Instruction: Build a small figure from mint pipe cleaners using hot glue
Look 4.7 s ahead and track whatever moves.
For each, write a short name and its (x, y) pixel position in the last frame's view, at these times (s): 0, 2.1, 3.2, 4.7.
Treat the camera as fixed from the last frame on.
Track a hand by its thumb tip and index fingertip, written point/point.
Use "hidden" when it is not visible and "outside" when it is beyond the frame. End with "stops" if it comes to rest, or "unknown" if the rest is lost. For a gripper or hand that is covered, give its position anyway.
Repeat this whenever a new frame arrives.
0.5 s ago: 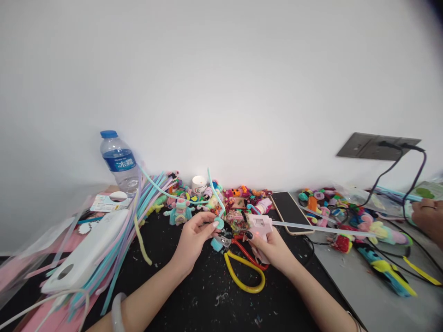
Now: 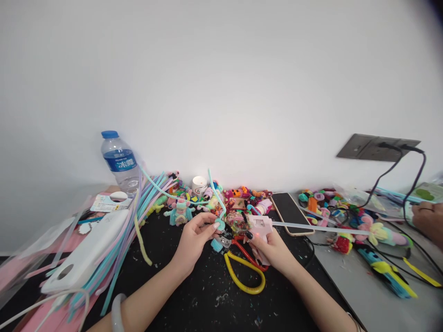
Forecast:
coiled mint pipe cleaner: (220, 224) (209, 214) (235, 248) (229, 235)
pink hot glue gun: (260, 226) (257, 228) (248, 213) (248, 213)
left hand: (218, 224)/(217, 219) (209, 216)/(207, 211) (231, 243)/(238, 247) (227, 233)/(227, 230)
right hand: (248, 234)/(253, 237) (249, 238)/(245, 232) (249, 244)/(247, 226) (243, 246)/(242, 253)

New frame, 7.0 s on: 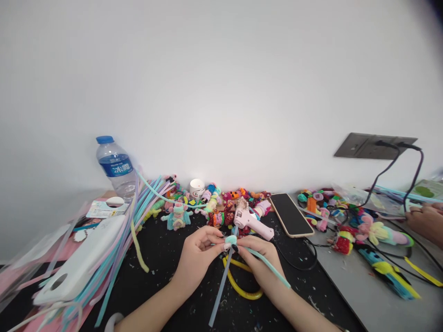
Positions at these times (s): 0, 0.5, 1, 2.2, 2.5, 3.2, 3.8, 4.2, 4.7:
left hand: (228, 244)/(223, 238) (231, 246)/(224, 235) (229, 246)/(225, 234) (211, 223)/(214, 220) (211, 223)/(216, 222) (221, 237)/(226, 229) (227, 247)/(232, 247) (229, 247)/(229, 245) (230, 244)/(228, 243)
right hand: (237, 246)/(229, 245) (235, 247)/(229, 248) (239, 242)/(234, 246) (243, 239)/(238, 243) (309, 233)/(291, 229) (237, 244)/(230, 245) (237, 250)/(228, 250) (239, 248)/(229, 250) (242, 246)/(240, 257)

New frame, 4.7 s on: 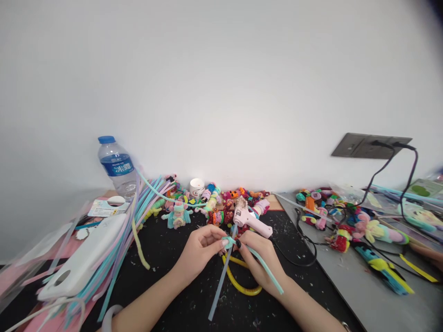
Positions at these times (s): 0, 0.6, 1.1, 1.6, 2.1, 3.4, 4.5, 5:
coiled mint pipe cleaner: (228, 243) (229, 242) (233, 257) (216, 224) (212, 222) (215, 225) (206, 215) (218, 226)
pink hot glue gun: (244, 216) (244, 216) (244, 216) (245, 216) (266, 218) (257, 228) (258, 229) (247, 214)
left hand: (229, 241)/(227, 240) (228, 244)/(228, 239) (234, 255)/(233, 255) (214, 225)/(214, 222) (212, 222)/(211, 218) (214, 224)/(213, 222) (204, 216)/(203, 213) (215, 226)/(215, 223)
right hand: (241, 243)/(239, 254) (240, 241)/(238, 252) (241, 242)/(244, 261) (255, 231)/(253, 211) (252, 226)/(253, 229) (245, 234)/(249, 239) (249, 236)/(248, 241) (254, 227)/(254, 208)

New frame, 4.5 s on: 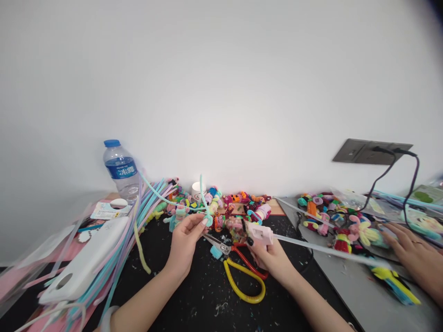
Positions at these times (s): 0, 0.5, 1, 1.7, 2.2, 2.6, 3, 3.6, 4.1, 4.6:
coiled mint pipe cleaner: (208, 219) (220, 231) (234, 250) (227, 239) (229, 238) (231, 241) stops
pink hot glue gun: (260, 234) (249, 219) stops
left hand: (207, 220)/(205, 218) (217, 230)/(217, 228) (228, 247)/(234, 251) (224, 237)/(224, 236) (226, 240)/(222, 239) (228, 243)/(222, 243) (231, 246)/(225, 248) (231, 248)/(229, 242) (226, 238)/(220, 230) (215, 227)/(217, 225)
right hand: (251, 241)/(250, 246) (256, 232)/(255, 212) (250, 247)/(245, 254) (245, 254)/(237, 253) (243, 252)/(236, 251) (241, 252)/(233, 253) (240, 253)/(232, 255) (243, 246)/(236, 249) stops

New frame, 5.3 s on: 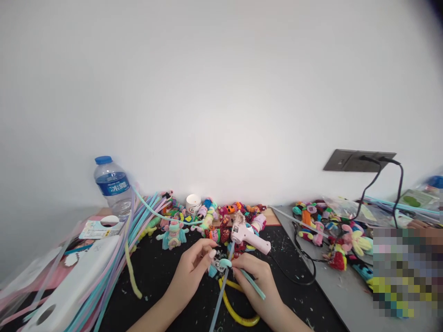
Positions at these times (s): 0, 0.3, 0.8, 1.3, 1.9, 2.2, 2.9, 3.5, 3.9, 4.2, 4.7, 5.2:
coiled mint pipe cleaner: (225, 263) (224, 266) (224, 265) (224, 266) (225, 265) (225, 267) (224, 264) (226, 271) (227, 277) (229, 292) (214, 248) (209, 242)
pink hot glue gun: (242, 231) (242, 231) (242, 231) (242, 231) (242, 231) (242, 231) (242, 231) (242, 231) (242, 231) (242, 231) (243, 231) (255, 232)
left hand: (213, 251)/(218, 247) (222, 265)/(227, 264) (222, 265)/(224, 266) (222, 266)/(223, 267) (221, 264)/(224, 266) (221, 264)/(225, 266) (223, 264)/(222, 260) (227, 272)/(225, 267) (228, 273)/(227, 271) (231, 288)/(230, 286) (213, 246)/(213, 243) (208, 243)/(207, 236)
right hand: (235, 267)/(227, 273) (233, 269)/(225, 273) (234, 269)/(225, 272) (233, 270)/(225, 273) (234, 268)/(226, 272) (234, 270)/(227, 273) (237, 265)/(231, 272) (237, 266)/(236, 280) (238, 265)/(238, 281) (238, 269)/(240, 288) (253, 247)/(252, 228) (252, 246)/(249, 234)

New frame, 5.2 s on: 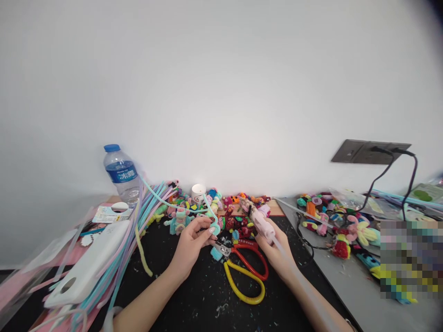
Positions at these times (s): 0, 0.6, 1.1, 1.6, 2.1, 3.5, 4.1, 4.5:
coiled mint pipe cleaner: (215, 228) (217, 231) (217, 231) (213, 227) (209, 222) (226, 240) stops
pink hot glue gun: (260, 220) (257, 234) (257, 234) (257, 234) hidden (247, 221) stops
left hand: (215, 228)/(213, 223) (217, 230)/(214, 228) (215, 229)/(213, 226) (212, 227)/(210, 224) (208, 224)/(206, 220) (224, 239)/(222, 239) (222, 236)/(220, 234) (223, 237)/(220, 235)
right hand: (256, 233)/(254, 222) (247, 242)/(248, 242) stops

